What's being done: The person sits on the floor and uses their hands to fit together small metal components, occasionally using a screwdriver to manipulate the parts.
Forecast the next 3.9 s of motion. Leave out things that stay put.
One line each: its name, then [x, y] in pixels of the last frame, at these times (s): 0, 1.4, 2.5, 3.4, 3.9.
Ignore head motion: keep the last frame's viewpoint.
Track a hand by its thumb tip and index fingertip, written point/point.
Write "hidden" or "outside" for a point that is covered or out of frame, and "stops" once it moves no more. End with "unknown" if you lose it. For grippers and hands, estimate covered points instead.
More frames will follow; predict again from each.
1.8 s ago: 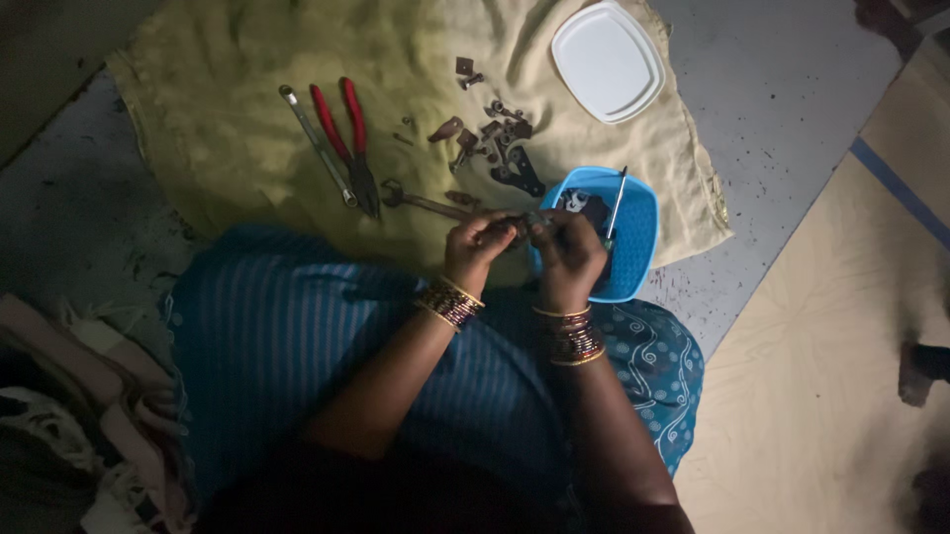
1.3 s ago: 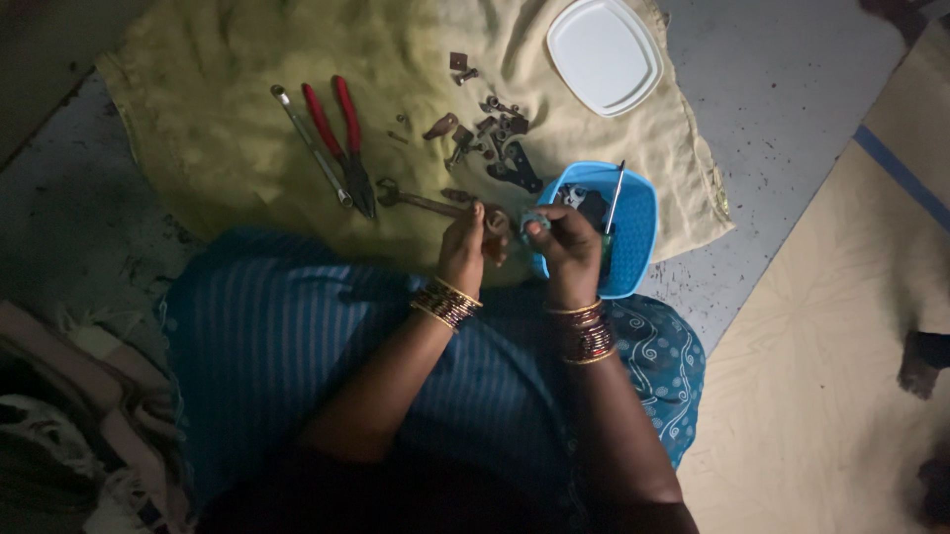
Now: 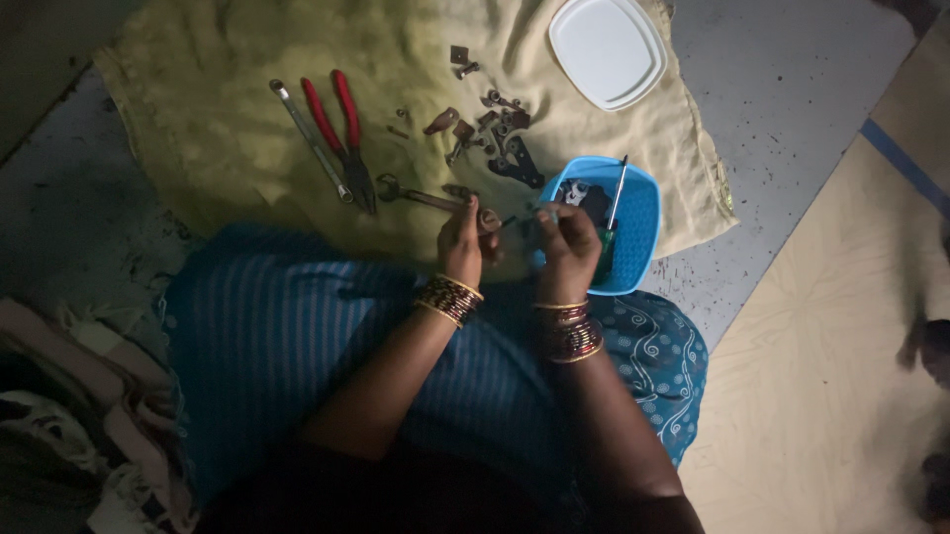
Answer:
small teal rag: [545, 217] [506, 205] hidden [539, 244] hidden
left hand: [468, 199]/[491, 227] [491, 205]/[490, 194] [501, 207]/[502, 203] [479, 205]/[484, 205] [508, 211]/[511, 196]
right hand: [543, 216]/[547, 211] [511, 225]/[513, 205] [522, 226]/[526, 218] [513, 227]/[512, 216] [527, 222]/[531, 215]

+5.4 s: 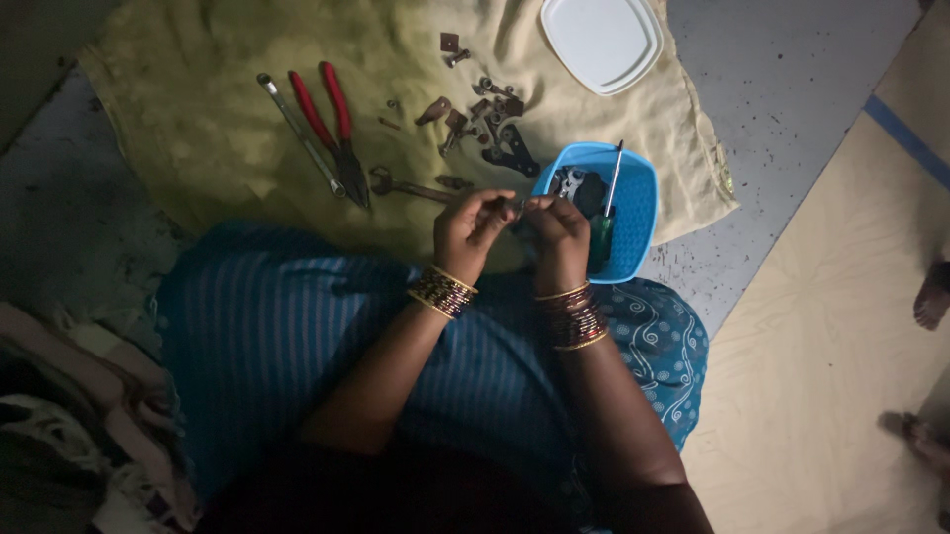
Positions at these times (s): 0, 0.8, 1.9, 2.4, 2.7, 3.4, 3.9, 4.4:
small teal rag: [527, 208] [547, 224] [516, 238] [508, 229] [509, 224] [559, 179] [558, 181] [514, 218]
thin metal rod: [514, 205] [498, 198] hidden hidden [499, 206] [489, 218] [489, 218] hidden
left hand: [510, 208]/[510, 194] [504, 204]/[506, 187] [499, 204]/[485, 213] [484, 198]/[487, 201] [491, 194]/[492, 193] [440, 164]/[447, 167] [457, 165]/[455, 167] [483, 208]/[476, 186]
right hand: [537, 212]/[533, 207] [573, 210]/[557, 203] [523, 224]/[521, 219] [519, 206]/[509, 201] [516, 205]/[512, 198] [574, 184]/[573, 170] [564, 181]/[569, 168] [510, 227]/[513, 199]

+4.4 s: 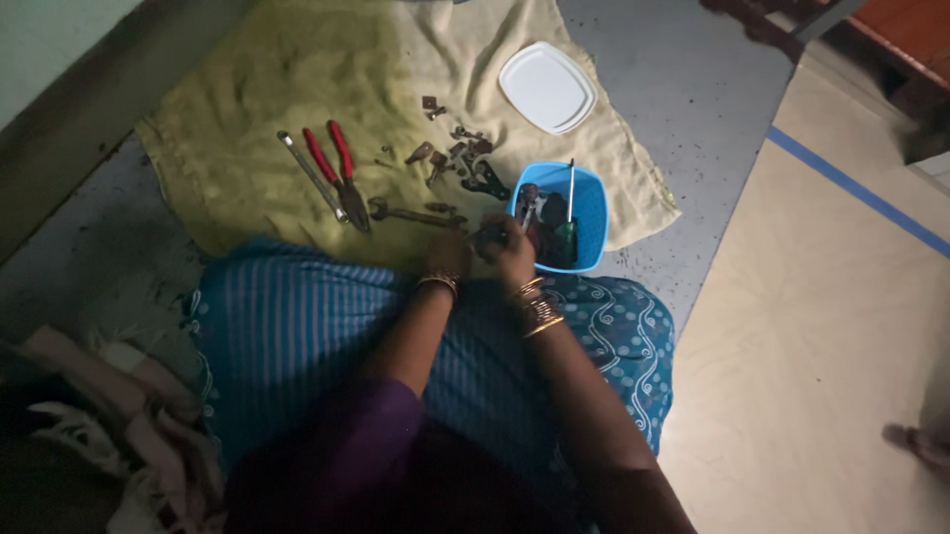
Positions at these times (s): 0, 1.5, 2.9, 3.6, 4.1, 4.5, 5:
small teal rag: [488, 237] [455, 271] [444, 252] hidden hidden hidden hidden
left hand: [467, 241]/[461, 224] [423, 209]/[445, 206] [404, 224]/[449, 217] [401, 222]/[443, 221] [407, 219]/[445, 215] stops
right hand: [485, 245]/[486, 222] [449, 248]/[442, 252] [447, 243]/[448, 230] [443, 241]/[445, 225] [456, 225]/[462, 215] [437, 255]/[436, 246] [435, 254]/[435, 244]

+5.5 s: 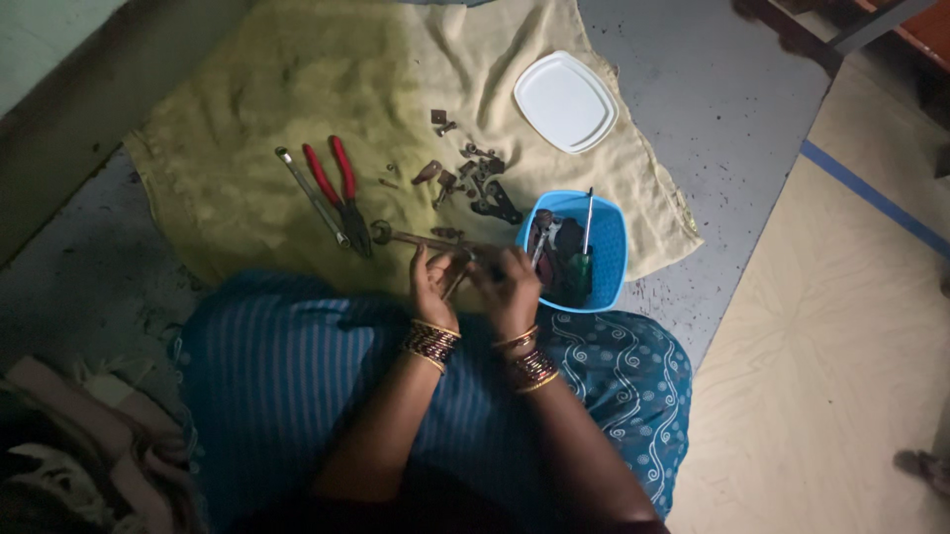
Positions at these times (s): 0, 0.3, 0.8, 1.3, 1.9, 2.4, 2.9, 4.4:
small teal rag: [484, 264] hidden hidden hidden [458, 290] [504, 265] [480, 275] [462, 277]
thin metal rod: [457, 279] [458, 279] [458, 279] hidden hidden [480, 260] [471, 259] hidden
left hand: [416, 248]/[458, 246] [418, 247]/[465, 236] [424, 248]/[468, 245] [422, 251]/[463, 249] [420, 244]/[466, 244] [485, 264]/[486, 263] [436, 246]/[467, 234] [439, 245]/[458, 243]
right hand: [472, 269]/[479, 252] [450, 297]/[451, 285] [477, 264]/[479, 255] [474, 277]/[472, 264] [469, 292]/[466, 270] [510, 273]/[520, 263] [490, 276]/[495, 269] [481, 290]/[470, 267]

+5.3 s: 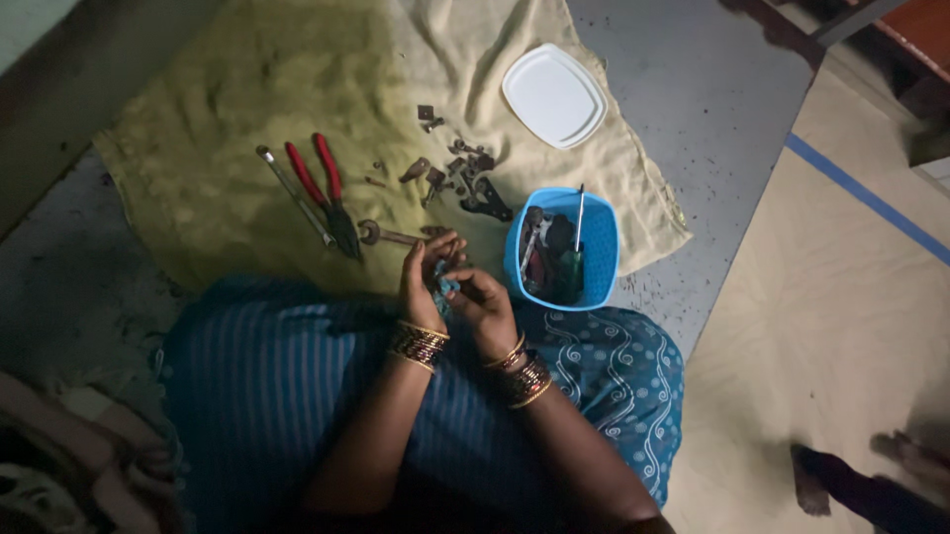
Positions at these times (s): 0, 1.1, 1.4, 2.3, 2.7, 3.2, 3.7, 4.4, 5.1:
small teal rag: [444, 288] [455, 255] [444, 282] [442, 281] [455, 274] [447, 282] [439, 291] [442, 285] [444, 279]
left hand: [417, 242]/[452, 236] [424, 247]/[458, 240] [429, 245]/[446, 233] [430, 250]/[440, 234] [438, 255]/[444, 235] [446, 251]/[443, 231] [404, 245]/[442, 238] [416, 246]/[437, 235] [435, 248]/[428, 235]
right hand: [449, 298]/[448, 280] [458, 278]/[454, 264] [449, 289]/[449, 279] [450, 284]/[452, 272] [461, 273]/[463, 265] [451, 290]/[447, 282] [439, 292]/[436, 281] [443, 299]/[439, 290] [452, 275]/[452, 272]

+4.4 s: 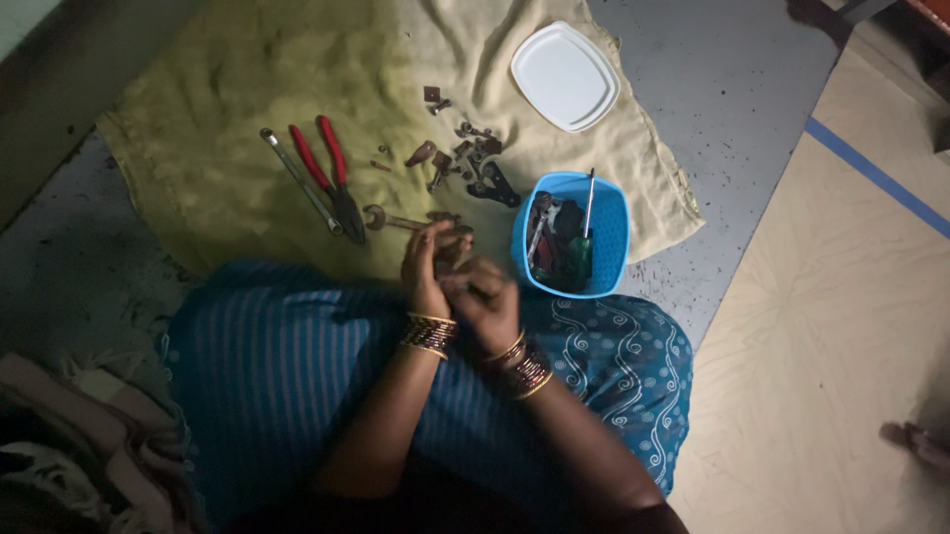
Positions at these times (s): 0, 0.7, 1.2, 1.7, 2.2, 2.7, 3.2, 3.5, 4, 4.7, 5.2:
small teal rag: [449, 275] [451, 270] [462, 255] [466, 257] [469, 258] [464, 263] [460, 281] [469, 260] [458, 279] [460, 284] [453, 276]
left hand: [423, 236]/[444, 225] [442, 238]/[434, 225] [424, 241]/[438, 226] [418, 236]/[432, 226] [441, 242]/[454, 225] [438, 238]/[466, 228] [422, 236]/[441, 227] [427, 244]/[450, 227] [416, 237]/[443, 225] [425, 246]/[446, 227] [428, 231]/[464, 224]
right hand: [450, 290]/[446, 281] [459, 266]/[459, 262] [471, 259]/[471, 253] [448, 290]/[445, 281] [480, 260]/[477, 252] [481, 263]/[479, 252] [451, 289]/[447, 277] [476, 263]/[475, 256] [452, 286]/[448, 275] [451, 288]/[446, 280] [454, 280]/[453, 268]

